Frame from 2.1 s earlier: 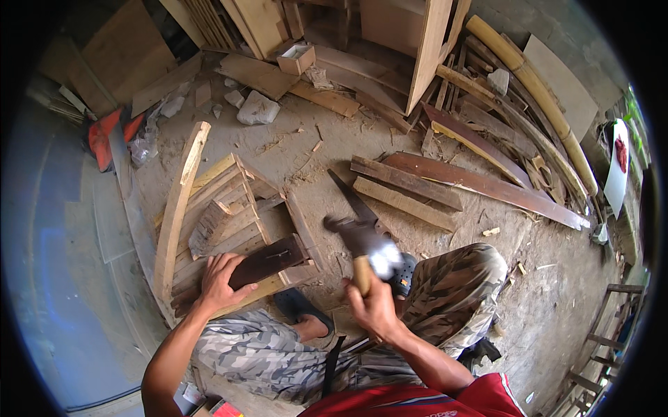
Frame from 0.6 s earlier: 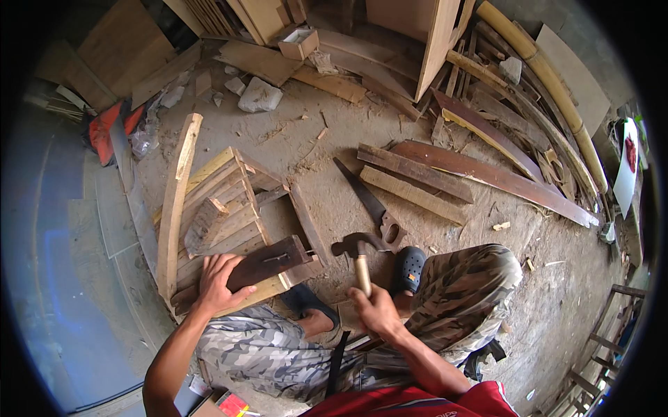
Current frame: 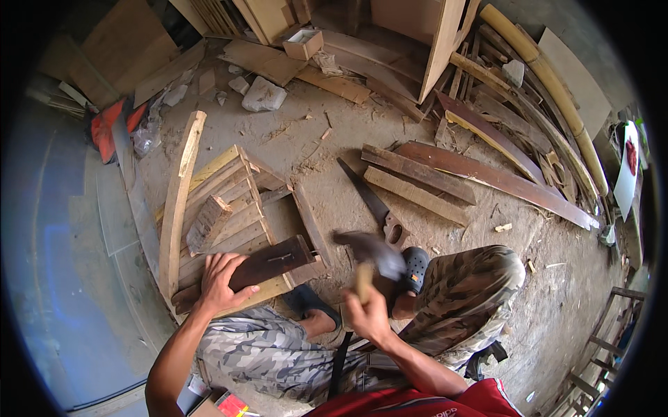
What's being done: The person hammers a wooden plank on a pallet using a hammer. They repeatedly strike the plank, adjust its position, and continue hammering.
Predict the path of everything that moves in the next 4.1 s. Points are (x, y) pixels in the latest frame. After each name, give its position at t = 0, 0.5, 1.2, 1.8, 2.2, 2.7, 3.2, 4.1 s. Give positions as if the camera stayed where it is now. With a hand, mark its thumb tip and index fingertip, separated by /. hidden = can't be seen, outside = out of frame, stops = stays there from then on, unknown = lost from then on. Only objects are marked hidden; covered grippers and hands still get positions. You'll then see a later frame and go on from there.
claw hammer with wooden handle: (365, 271) (366, 265) (356, 272) (392, 273) (395, 271) (375, 194) (367, 174) (362, 210)
dark brown wooden plank: (252, 270) (245, 272) (239, 272) (224, 254) (235, 268) (236, 271) (242, 272) (243, 274)
left hand: (258, 290)/(244, 259) (254, 292)/(240, 262) (250, 287)/(236, 255) (226, 247)/(218, 240) (243, 251)/(238, 243) (257, 292)/(235, 247) (254, 289)/(241, 252) (255, 292)/(243, 257)
right hand: (351, 287)/(351, 294) (352, 287)/(354, 297) (345, 289)/(348, 299) (379, 287)/(382, 296) (382, 287)/(386, 296) (353, 241)/(366, 249) (346, 228)/(357, 236) (356, 247)/(366, 255)

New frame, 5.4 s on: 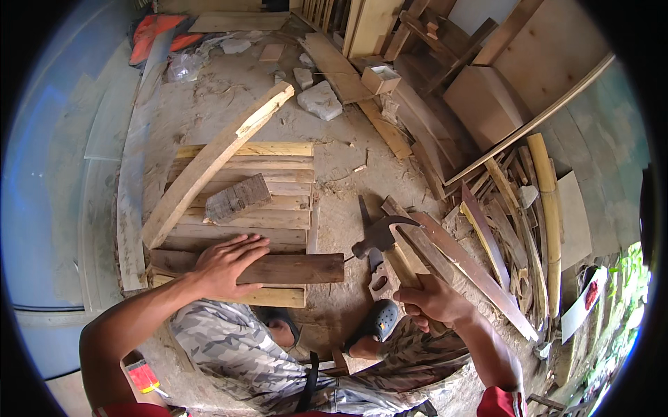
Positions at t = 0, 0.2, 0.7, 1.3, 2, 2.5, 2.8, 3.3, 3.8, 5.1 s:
claw hammer with wooden handle: (397, 257) (425, 229) (395, 278) (420, 293) (412, 242) (419, 248) (418, 269) (439, 279) (449, 279) (446, 290)
dark brown wooden plank: (248, 268) (248, 263) (248, 266) (250, 264) (250, 260) (256, 257) (255, 255) stops
left hand: (260, 287)/(266, 248) (259, 280)/(265, 243) (257, 284)/(264, 253) (267, 285)/(270, 245) (306, 288)/(313, 244) (300, 292)/(310, 252) (300, 291)/(313, 251) (303, 289)/(316, 246) (305, 289)/(316, 246) (300, 285)/(298, 246)
right hand: (408, 282)/(416, 290) (413, 267)/(421, 277) (399, 313)/(409, 314) (403, 330)/(412, 330) (410, 288)/(419, 291) (413, 291)/(416, 297) (412, 307)/(412, 309) (409, 311)/(414, 314) (412, 311)/(412, 315) (419, 312)/(419, 319)

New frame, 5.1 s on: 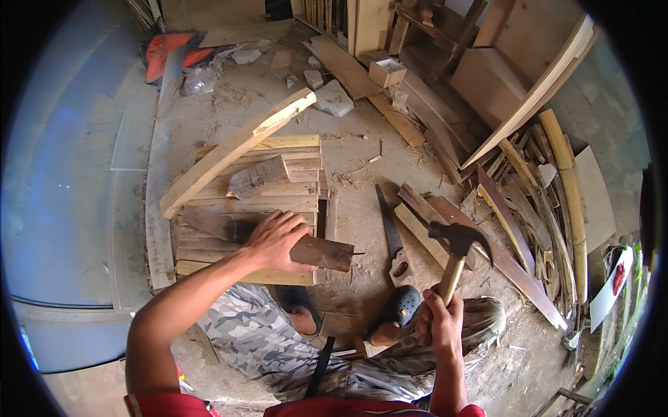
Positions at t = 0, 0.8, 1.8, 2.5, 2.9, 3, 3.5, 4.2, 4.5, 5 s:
claw hammer with wooden handle: (454, 267) (419, 251) (407, 266) (393, 276) (386, 281) (394, 278) (436, 251) (405, 276) (377, 288) (399, 299)
dark brown wooden plank: (266, 239) (263, 247) (262, 258) (262, 256) (264, 254) (260, 253) (259, 249) stops
left hand: (312, 268)/(309, 232) (250, 230)/(241, 217) (239, 229)/(230, 218) (238, 226)/(228, 213) (238, 226)/(228, 212) (236, 225)/(226, 211) (234, 220)/(224, 207) (231, 221)/(221, 209) (233, 217)/(223, 209) (264, 266)/(254, 244)
right hand: (427, 290)/(429, 298) (400, 287)/(405, 293) (397, 298)/(400, 302) (379, 304)/(386, 308) (379, 304)/(382, 310) (379, 302)/(383, 309) (391, 285)/(394, 291) (380, 296)/(380, 304) (360, 304)/(364, 314) (386, 313)/(387, 322)

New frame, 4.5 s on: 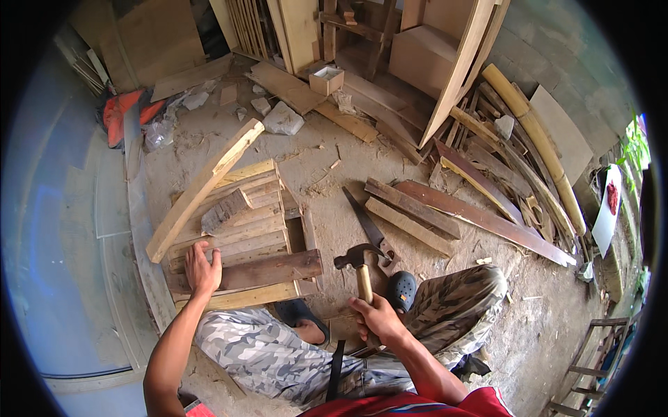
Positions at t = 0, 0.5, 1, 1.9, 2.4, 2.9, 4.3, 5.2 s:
claw hammer with wooden handle: (363, 279) (390, 285) (386, 286) (372, 290) (373, 303) (371, 298) (368, 301) (374, 290)
dark brown wooden plank: (245, 274) (245, 271) (245, 271) (250, 268) (256, 247) (250, 261) (248, 266) (250, 269)
left hand: (217, 251)/(207, 245) (256, 287)/(241, 269) (267, 288)/(247, 257) (278, 282)/(253, 256) (264, 243)/(248, 262) (251, 239)/(246, 247) (281, 267)/(253, 232) (252, 232)/(231, 211)
right hand: (351, 299)/(358, 307) (381, 301)/(386, 310) (380, 300)/(386, 313) (365, 307)/(370, 314) (368, 317)/(375, 321) (365, 314)/(373, 318) (364, 315)/(373, 318) (370, 306)/(376, 314)

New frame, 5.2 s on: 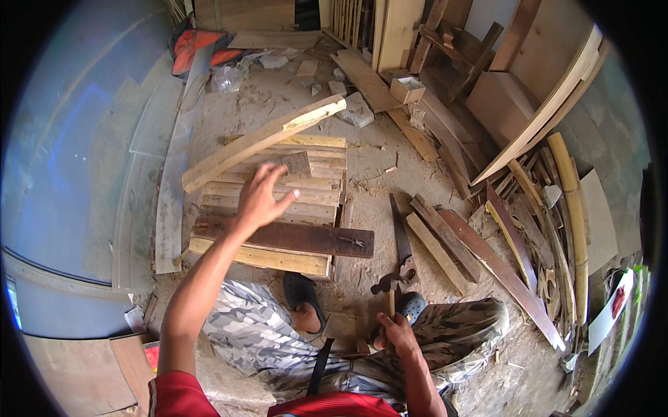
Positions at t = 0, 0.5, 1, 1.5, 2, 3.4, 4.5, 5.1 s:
claw hammer with wooden handle: (390, 299) (394, 303) (350, 253) (343, 225) (344, 224) (333, 214) (292, 208) (281, 249)
left hand: (300, 199)/(285, 171) (333, 247)/(332, 220) (336, 261)/(339, 235) (345, 245)/(332, 228) (349, 240)/(335, 227) (345, 236)/(339, 227) (323, 213)/(327, 212) (308, 263)/(311, 266)
right hand: (381, 314)/(383, 323) (395, 336)/(395, 303) (366, 243)/(345, 254) (373, 180)/(341, 217) (387, 171)/(344, 219) (343, 153)/(324, 121) (365, 164)/(358, 153) (349, 303)/(352, 294)

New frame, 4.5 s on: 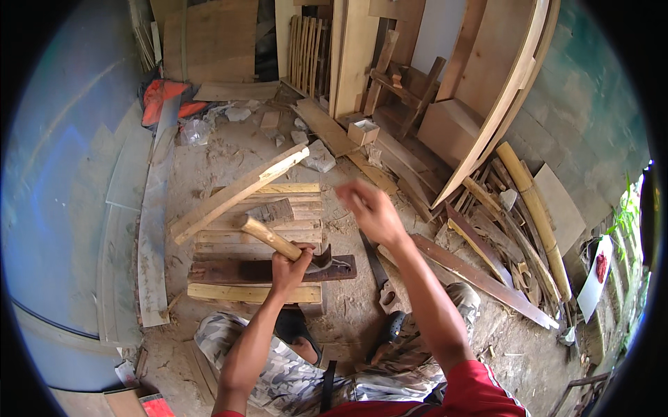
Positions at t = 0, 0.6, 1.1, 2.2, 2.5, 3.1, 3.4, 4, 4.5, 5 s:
claw hammer with wooden handle: (284, 247) (278, 284) (299, 316) (374, 333) (391, 321) (388, 333) (388, 333) (391, 307) (356, 250) (325, 255)
left hand: (311, 248)/(314, 247) (304, 293)/(306, 296) (319, 330)/(312, 335) (373, 335)/(363, 328) (339, 286)/(335, 265) (344, 291)/(332, 285) (344, 294)/(342, 281) (316, 280)/(307, 260) (276, 259)/(262, 263) (279, 256)/(264, 265)
right hand: (346, 201)/(338, 193) (346, 322)/(346, 315) (368, 307)/(366, 303) (390, 352)/(391, 337) (402, 331)/(410, 326) (396, 352)/(405, 337) (396, 353)/(407, 337) (401, 319)/(413, 312) (380, 262)/(374, 239) (347, 256)/(344, 245)

